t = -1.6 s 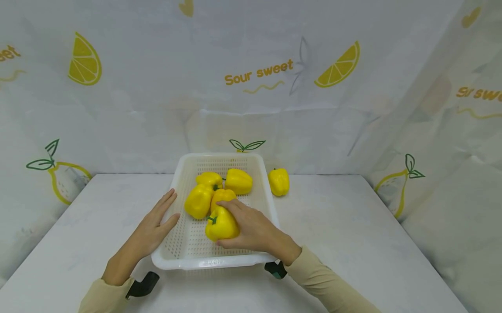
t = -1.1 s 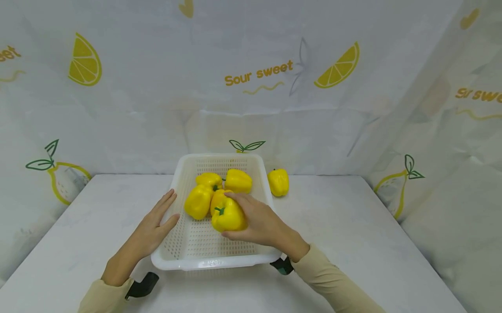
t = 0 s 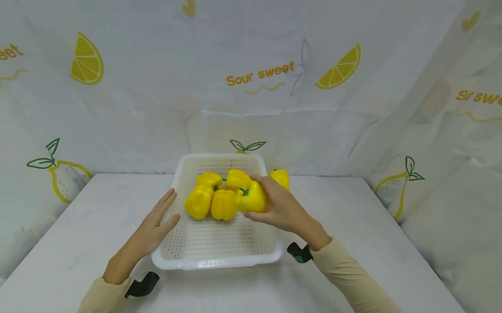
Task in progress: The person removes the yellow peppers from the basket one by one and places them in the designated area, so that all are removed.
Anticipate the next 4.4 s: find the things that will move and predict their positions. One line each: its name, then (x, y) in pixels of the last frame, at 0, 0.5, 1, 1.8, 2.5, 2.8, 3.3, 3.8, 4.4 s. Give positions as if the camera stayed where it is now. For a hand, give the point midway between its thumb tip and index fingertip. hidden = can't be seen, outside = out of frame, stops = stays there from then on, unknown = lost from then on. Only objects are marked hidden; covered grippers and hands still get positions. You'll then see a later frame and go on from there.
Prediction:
yellow bell pepper: (252, 197) (257, 194) (263, 190) (269, 186) (277, 181) (281, 179) (291, 179) (300, 179) (303, 179)
right hand: (253, 196) (259, 192) (263, 189) (272, 184) (280, 180) (284, 179) (293, 178) (302, 177) (309, 174)

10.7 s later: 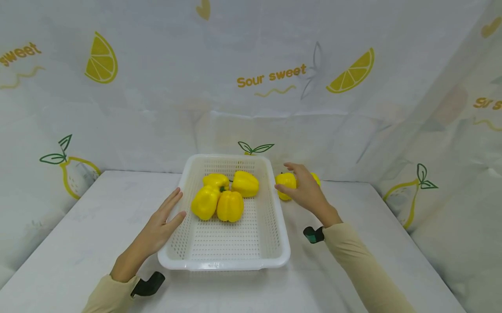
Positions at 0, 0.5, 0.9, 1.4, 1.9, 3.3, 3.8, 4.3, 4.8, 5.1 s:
darker yellow bell pepper: (230, 206) (230, 206) (230, 206) (230, 206) (230, 206) (237, 215) (242, 215) (245, 218) stops
right hand: (287, 176) (273, 181) (260, 188) (248, 199) (243, 206) (243, 212) (247, 216) stops

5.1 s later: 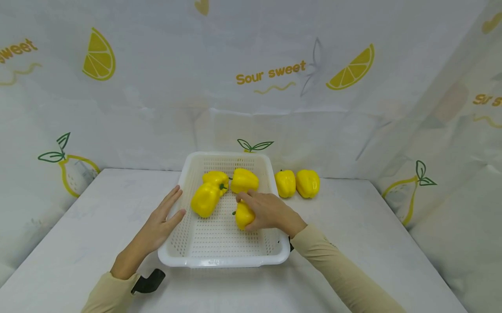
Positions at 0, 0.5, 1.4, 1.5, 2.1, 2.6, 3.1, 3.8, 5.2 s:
darker yellow bell pepper: (246, 215) (245, 211) (245, 199) (246, 198) (254, 191) (266, 183) (276, 179) (292, 175) (322, 172)
right hand: (247, 216) (243, 212) (245, 201) (245, 199) (253, 190) (264, 183) (276, 178) (292, 174) (325, 169)

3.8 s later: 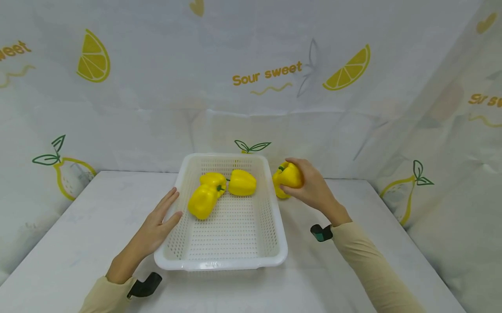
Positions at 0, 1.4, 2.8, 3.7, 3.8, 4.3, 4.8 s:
darker yellow bell pepper: (289, 176) (320, 172) (332, 179) (330, 183) stops
right hand: (290, 174) (322, 169) (338, 174) (337, 180) stops

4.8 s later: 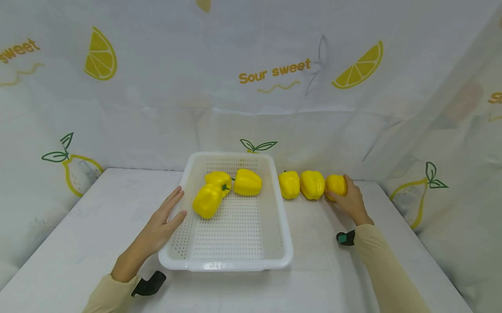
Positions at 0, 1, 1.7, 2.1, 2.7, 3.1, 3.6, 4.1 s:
right hand: (344, 183) (341, 177) (324, 172) (314, 171) (296, 173) (287, 171) (271, 166) (251, 164)

